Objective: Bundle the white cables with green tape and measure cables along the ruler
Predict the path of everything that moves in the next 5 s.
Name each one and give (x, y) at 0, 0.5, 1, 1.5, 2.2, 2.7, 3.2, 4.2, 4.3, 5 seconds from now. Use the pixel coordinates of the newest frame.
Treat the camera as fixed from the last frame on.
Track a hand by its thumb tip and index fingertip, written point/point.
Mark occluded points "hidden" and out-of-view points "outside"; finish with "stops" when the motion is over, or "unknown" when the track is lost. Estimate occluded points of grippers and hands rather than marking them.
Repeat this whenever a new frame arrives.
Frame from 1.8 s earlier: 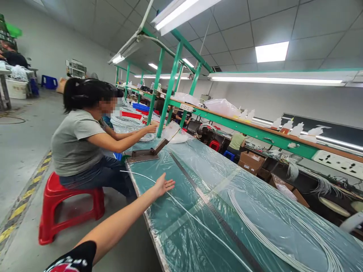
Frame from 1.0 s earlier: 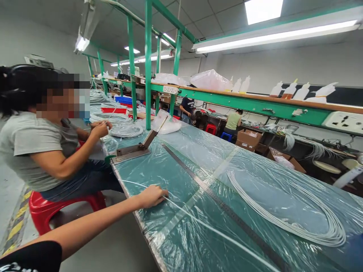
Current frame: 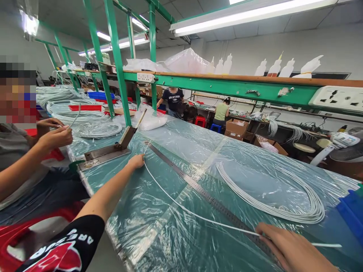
white cable: (190, 214) (158, 200) (161, 197) (164, 195) (179, 207) (189, 197) (196, 207) (196, 180) (197, 180) (207, 196)
left hand: (149, 159)/(146, 157) (208, 193)/(212, 185) unknown
right hand: (254, 234)/(257, 243) (215, 210)/(208, 210) unknown

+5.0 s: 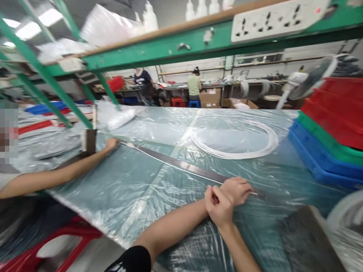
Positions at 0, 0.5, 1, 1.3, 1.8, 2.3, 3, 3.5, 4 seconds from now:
white cable: (179, 168) (175, 177) (172, 179) (173, 180) (160, 172) (169, 175) (160, 155) stops
left hand: (250, 191)/(251, 191) (243, 192)/(242, 192) (242, 189)/(242, 189) (241, 189)/(241, 189) (243, 187)/(243, 188) (245, 188)/(245, 188) (247, 182)/(249, 185) (247, 182)/(247, 187) (243, 184)/(246, 187)

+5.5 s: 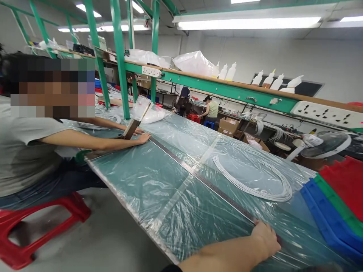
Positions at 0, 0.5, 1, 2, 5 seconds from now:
white cable: (193, 175) (192, 179) (198, 180) (208, 167) (233, 206)
left hand: (273, 242)/(270, 242) (274, 234)/(270, 231) (261, 222)/(258, 216) (181, 157)/(180, 158) unknown

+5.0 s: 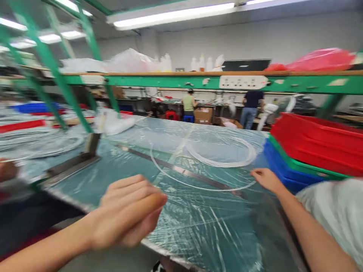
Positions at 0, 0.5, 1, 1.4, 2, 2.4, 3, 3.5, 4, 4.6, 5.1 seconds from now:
white cable: (193, 187) (189, 179) stops
white cable: hidden (14, 160) (101, 178) (173, 194) (178, 202) (175, 195) (170, 205) (169, 197) (168, 197) (168, 194) (167, 197)

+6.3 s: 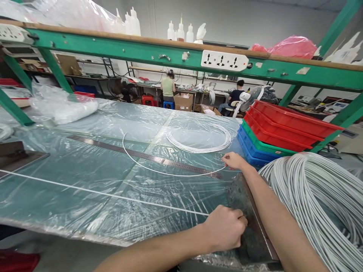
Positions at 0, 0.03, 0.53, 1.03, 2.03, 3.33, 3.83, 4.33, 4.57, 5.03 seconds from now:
white cable: (111, 196) (111, 196) (111, 196) (110, 217) (142, 195) (172, 173) stops
white cable: hidden hidden hidden hidden hidden hidden (36, 151) outside (79, 184) (145, 194)
left hand: (239, 233)/(238, 228) (239, 233)/(238, 228) (239, 234)/(237, 228) (239, 219)/(237, 218) (173, 181)/(173, 178) (131, 163)/(132, 165) (127, 169)/(131, 162) (87, 173)/(78, 177) (139, 186)/(137, 190) (239, 222)/(235, 227)
right hand: (223, 159)/(223, 163) (223, 159)/(223, 163) (223, 160)/(223, 163) (219, 158)/(219, 162) (226, 147)/(226, 151) unknown

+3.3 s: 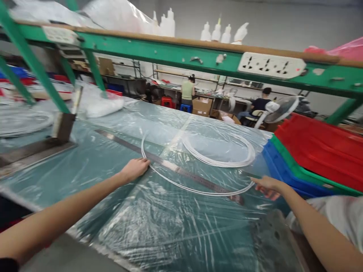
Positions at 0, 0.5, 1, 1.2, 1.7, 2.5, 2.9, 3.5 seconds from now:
white cable: hidden (62, 145) outside (94, 186) (159, 212) (155, 204) (152, 205) (153, 211)
left hand: (146, 165)/(146, 167) (142, 172)/(146, 165) (103, 175)/(95, 177) (153, 199)/(150, 201) outside outside (265, 267)/outside (265, 268)/outside

